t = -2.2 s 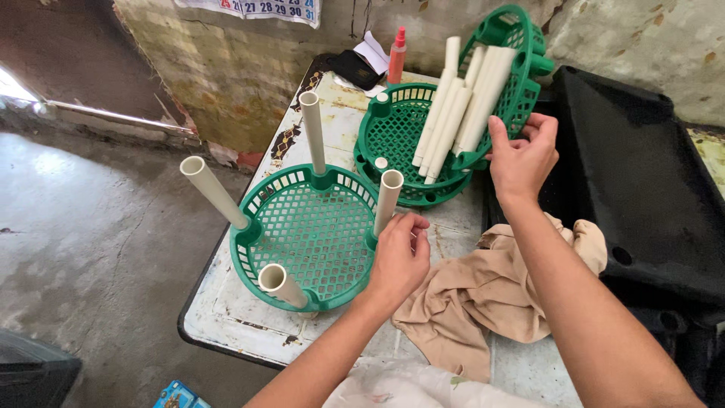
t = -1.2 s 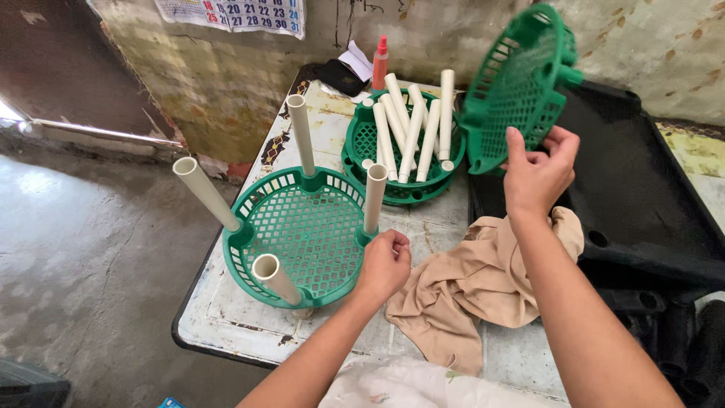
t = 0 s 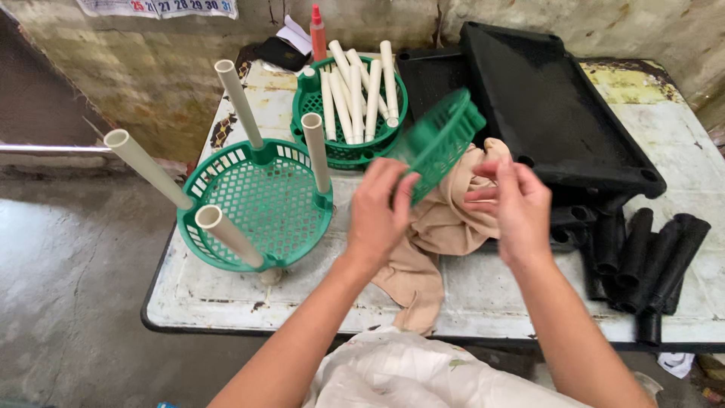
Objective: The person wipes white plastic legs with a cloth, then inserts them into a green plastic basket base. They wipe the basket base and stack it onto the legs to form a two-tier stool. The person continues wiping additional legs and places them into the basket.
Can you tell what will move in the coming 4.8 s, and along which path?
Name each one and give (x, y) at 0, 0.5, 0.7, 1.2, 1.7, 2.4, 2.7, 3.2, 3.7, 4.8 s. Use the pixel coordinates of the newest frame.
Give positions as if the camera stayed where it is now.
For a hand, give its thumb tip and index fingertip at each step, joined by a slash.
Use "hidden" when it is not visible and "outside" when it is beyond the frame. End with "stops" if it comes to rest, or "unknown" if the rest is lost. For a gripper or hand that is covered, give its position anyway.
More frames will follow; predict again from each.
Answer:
round green plastic basket: (436, 145) (393, 182) (389, 190) (379, 208) (390, 245) (410, 241) (409, 244) (402, 230) (376, 220) (381, 231)
beige cloth: (444, 227) (438, 219) (466, 208) (472, 211) (449, 228) (437, 238) (436, 240) (417, 251) (433, 198) (445, 230)
left hand: (414, 180)/(408, 175) (370, 173)/(372, 183) (366, 178)/(368, 188) (362, 174)/(367, 189) (393, 207)/(396, 219) (411, 180)/(416, 192) (402, 180)/(412, 193) (384, 179)/(399, 178) (323, 169)/(345, 187) (323, 199)/(339, 223)
right hand: (502, 162)/(486, 169) (476, 184)/(479, 181) (560, 160)/(524, 156) (516, 192)/(517, 174) (447, 145)/(430, 133) (434, 171)/(430, 160) (440, 186)/(426, 164) (426, 225)/(407, 200) (448, 143)/(441, 164) (446, 156)/(431, 146)

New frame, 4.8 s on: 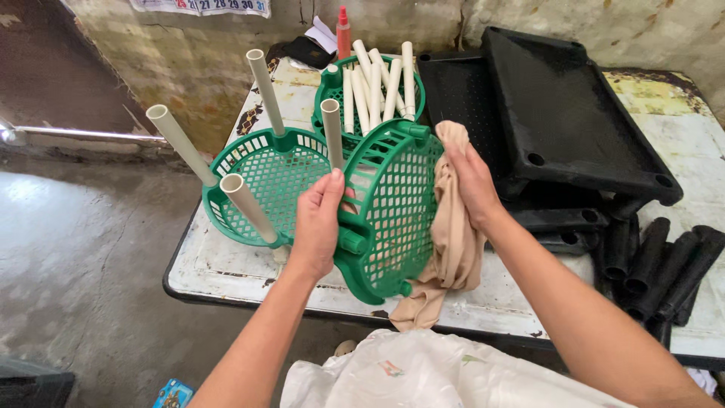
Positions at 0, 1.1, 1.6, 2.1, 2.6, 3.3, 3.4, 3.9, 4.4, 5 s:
round green plastic basket: (389, 210) (385, 221) (388, 224) (384, 225) (376, 234) (385, 230) (382, 227) (373, 234) (390, 208) (389, 235)
beige cloth: (453, 224) (442, 240) (447, 239) (447, 235) (436, 248) (453, 243) (459, 238) (437, 243) (461, 226) (474, 225)
left hand: (336, 177)/(350, 201) (369, 162)/(372, 192) (358, 173)/(360, 206) (348, 173)/(350, 207) (353, 184)/(354, 209) (338, 186)/(344, 218) (321, 180)/(338, 216) (326, 180)/(341, 215) (308, 175)/(331, 205) (375, 173)/(369, 179)
right hand: (454, 145)/(440, 136) (438, 164)/(420, 153) (448, 153)/(429, 137) (452, 160)/(436, 147) (440, 188)/(404, 162) (461, 173)/(434, 149) (465, 165)/(443, 146) (397, 183)/(369, 172) (468, 163)/(448, 154) (443, 143)/(429, 147)

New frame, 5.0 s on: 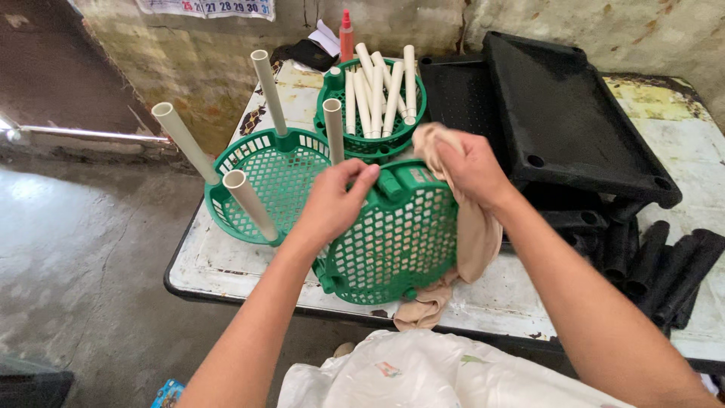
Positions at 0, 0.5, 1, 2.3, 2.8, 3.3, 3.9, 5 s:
round green plastic basket: (387, 232) (373, 246) (377, 232) (376, 207) (376, 202) (386, 199) (400, 199) (400, 199)
beige cloth: (471, 224) (435, 193) (440, 234) (434, 194) (435, 193) (463, 228) (460, 232) (447, 196)
left hand: (375, 170)/(369, 176) (361, 175)/(358, 179) (344, 180)/(349, 192) (316, 184)/(343, 194) (308, 182)/(334, 194) (294, 187)/(322, 196) (322, 208)/(350, 210) (340, 177)/(348, 163)
right hand: (442, 142)/(428, 146) (394, 214)/(388, 189) (437, 170)/(432, 172) (387, 219)/(382, 219) (388, 223)/(381, 209) (468, 129)/(449, 131) (548, 118)/(498, 123) (397, 208)/(388, 201)

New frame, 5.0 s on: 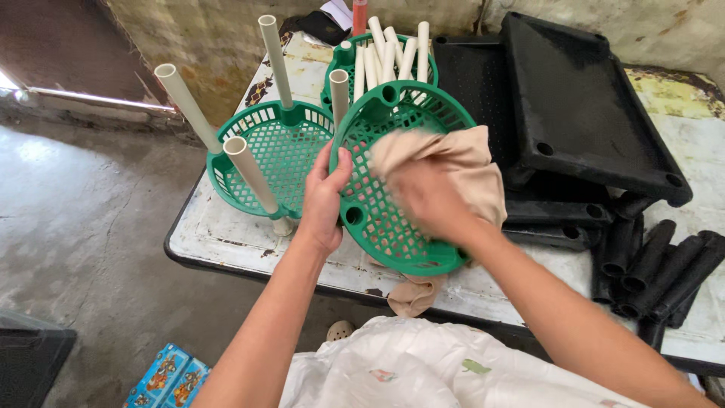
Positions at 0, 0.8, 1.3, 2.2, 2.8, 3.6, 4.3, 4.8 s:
round green plastic basket: (404, 178) (404, 167) (421, 163) (408, 175) (398, 169) (399, 167) (402, 173) (407, 165)
beige cloth: (453, 179) (451, 186) (462, 213) (454, 236) (435, 232) (426, 240) (434, 244) (427, 236)
left hand: (344, 151)/(354, 138) (341, 140)/(350, 127) (377, 142)/(370, 118) (362, 143)/(356, 127) (341, 143)/(342, 126) (342, 146)/(342, 123) (351, 147)/(352, 123) (350, 147)/(350, 121)
right hand: (401, 188)/(392, 181) (410, 208)/(387, 194) (412, 199)/(402, 189) (423, 209)/(401, 201) (432, 185)/(410, 166) (406, 197)/(384, 178) (426, 192)/(402, 180) (427, 187)/(403, 177)

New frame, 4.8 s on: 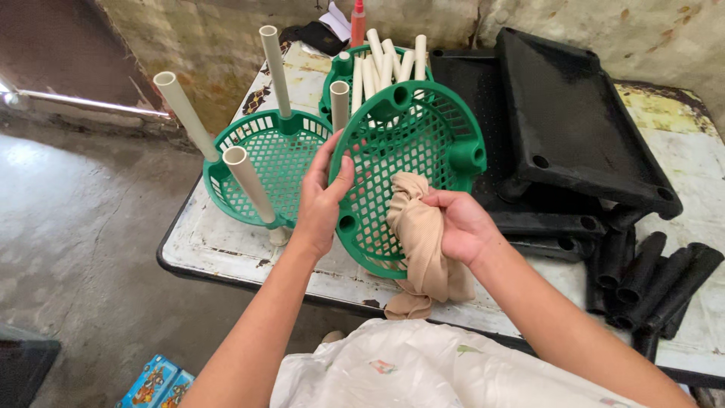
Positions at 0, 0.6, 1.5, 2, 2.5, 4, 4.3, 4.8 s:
round green plastic basket: (406, 177) (401, 178) (399, 170) (403, 170) (411, 168) (390, 155) (395, 151) (412, 146)
beige cloth: (424, 247) (427, 259) (418, 254) (418, 270) (417, 261) (497, 214) (508, 196) (451, 240)
left hand: (350, 159)/(349, 132) (341, 155)/(342, 134) (340, 153)/(341, 132) (354, 155)/(348, 129) (347, 153)/(349, 132) (327, 141)/(328, 122) (319, 136)/(330, 125) (342, 119)/(342, 96)
right hand: (425, 198)/(400, 188) (413, 212)/(397, 202) (421, 211)/(400, 194) (404, 233)/(385, 225) (407, 223)/(387, 205) (555, 194)/(522, 175) (581, 173)/(555, 141) (440, 219)/(437, 200)

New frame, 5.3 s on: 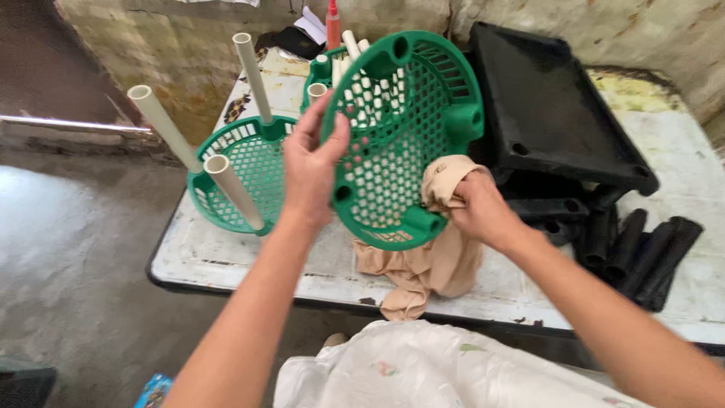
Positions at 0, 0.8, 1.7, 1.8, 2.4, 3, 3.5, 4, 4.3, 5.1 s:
round green plastic basket: (401, 141) (405, 138) (388, 138) (383, 145) (395, 180) (427, 223) (425, 219) (425, 211) (424, 202) (398, 199)
beige cloth: (442, 238) (399, 243) (408, 229) (408, 229) (535, 178) (440, 190) (443, 209) (464, 193) (471, 184) (453, 219)
left hand: (348, 116)/(342, 89) (340, 127)/(333, 99) (324, 123)/(319, 113) (329, 125)/(324, 116) (331, 133)/(342, 135) (350, 153)/(374, 164) (384, 153)/(376, 151) (383, 155)/(387, 147) (375, 157)/(375, 144) (360, 154)/(351, 136)
right hand: (440, 203)/(430, 196) (384, 219)/(369, 205) (388, 241)/(380, 220) (382, 244)/(381, 220) (625, 69)/(555, 79) (378, 141)/(360, 157) (382, 205)/(376, 196) (416, 179)/(414, 178) (425, 163)/(433, 168) (433, 184)/(441, 173)

